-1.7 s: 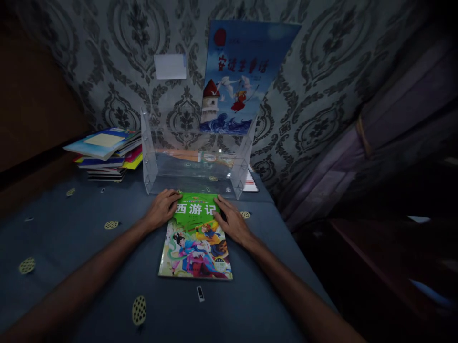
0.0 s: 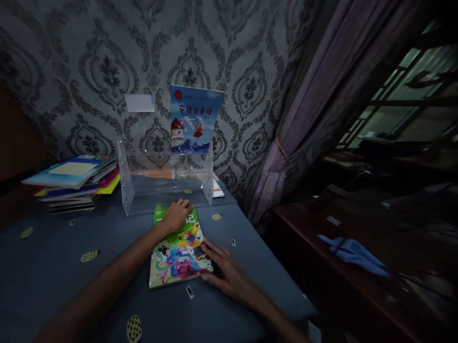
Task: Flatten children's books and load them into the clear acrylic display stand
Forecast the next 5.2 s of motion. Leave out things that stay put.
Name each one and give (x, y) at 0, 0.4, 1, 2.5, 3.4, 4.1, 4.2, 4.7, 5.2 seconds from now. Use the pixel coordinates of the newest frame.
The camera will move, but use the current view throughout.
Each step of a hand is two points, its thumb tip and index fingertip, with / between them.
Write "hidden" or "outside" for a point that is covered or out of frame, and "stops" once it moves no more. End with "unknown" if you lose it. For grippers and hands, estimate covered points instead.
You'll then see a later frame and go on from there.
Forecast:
left hand: (184, 214)/(193, 209) (186, 225)/(195, 220) (190, 277)/(213, 270) (158, 267)/(169, 252) (159, 224)/(164, 216) (160, 224)/(165, 215) (160, 224)/(165, 215) (161, 228)/(165, 219) (165, 225)/(170, 215)
right hand: (202, 276)/(200, 246) (201, 276)/(202, 240) (200, 275)/(201, 239) (204, 298)/(196, 263) (190, 239)/(185, 224) (190, 219)/(187, 210) stops

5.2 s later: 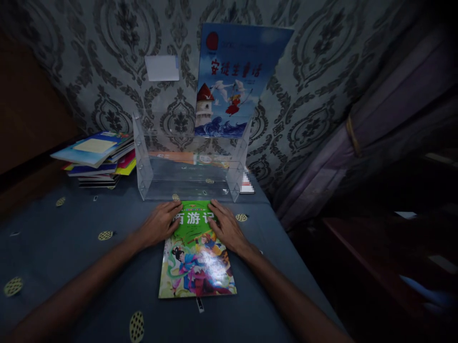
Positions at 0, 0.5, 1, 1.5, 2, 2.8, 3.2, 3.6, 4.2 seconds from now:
green Journey to the West book: (196, 244) (196, 244) (196, 244) (196, 244) (196, 244) (196, 244) (196, 244) (196, 253) (203, 235)
left hand: (179, 218)/(185, 207) (203, 215)/(210, 208) (210, 215)/(217, 208) (225, 263)/(230, 248) (227, 286)/(231, 258) (206, 271)/(218, 255) (180, 226)/(175, 207) (175, 223)/(172, 210) (173, 208)/(178, 197)
right hand: (210, 218)/(205, 204) (218, 206)/(214, 194) (218, 207)/(213, 196) (215, 210)/(209, 200) (209, 218)/(205, 206) (216, 245)/(210, 224) (214, 245)/(211, 224) (214, 256)/(213, 231) (226, 230)/(219, 213)

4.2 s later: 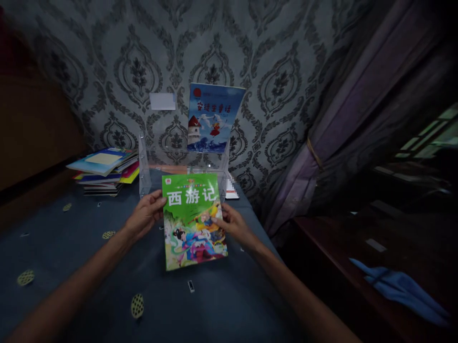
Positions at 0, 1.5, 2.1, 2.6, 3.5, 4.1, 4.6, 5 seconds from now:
green Journey to the West book: (193, 220) (192, 253) stops
left hand: (172, 199)/(175, 194) (168, 282)/(195, 271) (163, 245)/(179, 233) (170, 231)/(180, 222) (209, 247)/(218, 239) (215, 299)/(232, 290) (179, 231)/(186, 221) (178, 232)/(186, 222)
right hand: (211, 217)/(207, 209) (192, 227)/(192, 212) (206, 221)/(200, 210) (212, 212)/(205, 207) (212, 212)/(203, 207) (207, 218)/(201, 210) (198, 231)/(197, 215) (176, 294)/(176, 255)

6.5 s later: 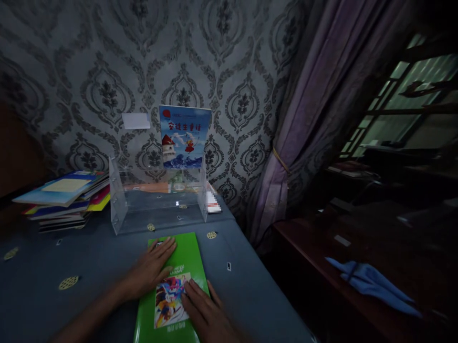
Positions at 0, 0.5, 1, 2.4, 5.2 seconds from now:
green Journey to the West book: (172, 288) (172, 288) (172, 288) (172, 288) (181, 201)
left hand: (172, 265)/(179, 243) (190, 264)/(198, 242) (195, 294)/(205, 263) (198, 324)/(209, 288) (151, 203)/(156, 196)
right hand: (191, 321)/(180, 299) (190, 321)/(180, 301) outside/(182, 335) outside (202, 206)/(195, 202)

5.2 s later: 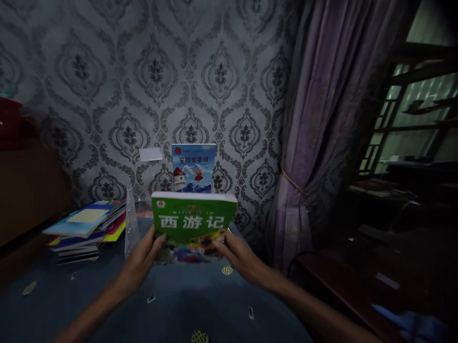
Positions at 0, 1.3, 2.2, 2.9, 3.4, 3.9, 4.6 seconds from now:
green Journey to the West book: (192, 232) (194, 179) (195, 188) stops
left hand: (165, 235)/(169, 227) (178, 180)/(179, 180) (177, 187)/(175, 189) (178, 185)/(175, 181) stops
right hand: (214, 239)/(206, 233) (205, 184)/(203, 178) (213, 182)/(211, 180) (210, 177)/(206, 174) (211, 179)/(207, 175) (213, 181)/(211, 177) (214, 183)/(210, 178)

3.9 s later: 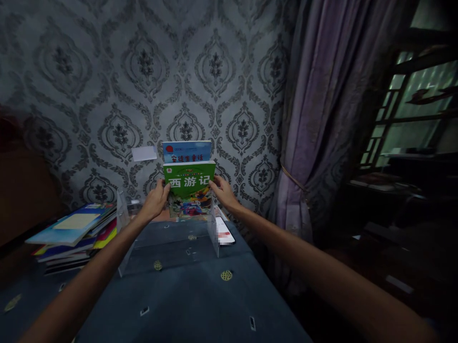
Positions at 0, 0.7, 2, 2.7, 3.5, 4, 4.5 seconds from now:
light blue book with cream panel: (69, 225) (69, 225) (71, 223) (53, 285) (139, 331) (159, 311) (159, 314)
right hand: (209, 181)/(207, 177) (210, 183)/(206, 178) (199, 275)/(198, 269) (86, 268)/(85, 277) (180, 305)/(186, 304) (208, 279)/(209, 289) (213, 282)/(208, 290)

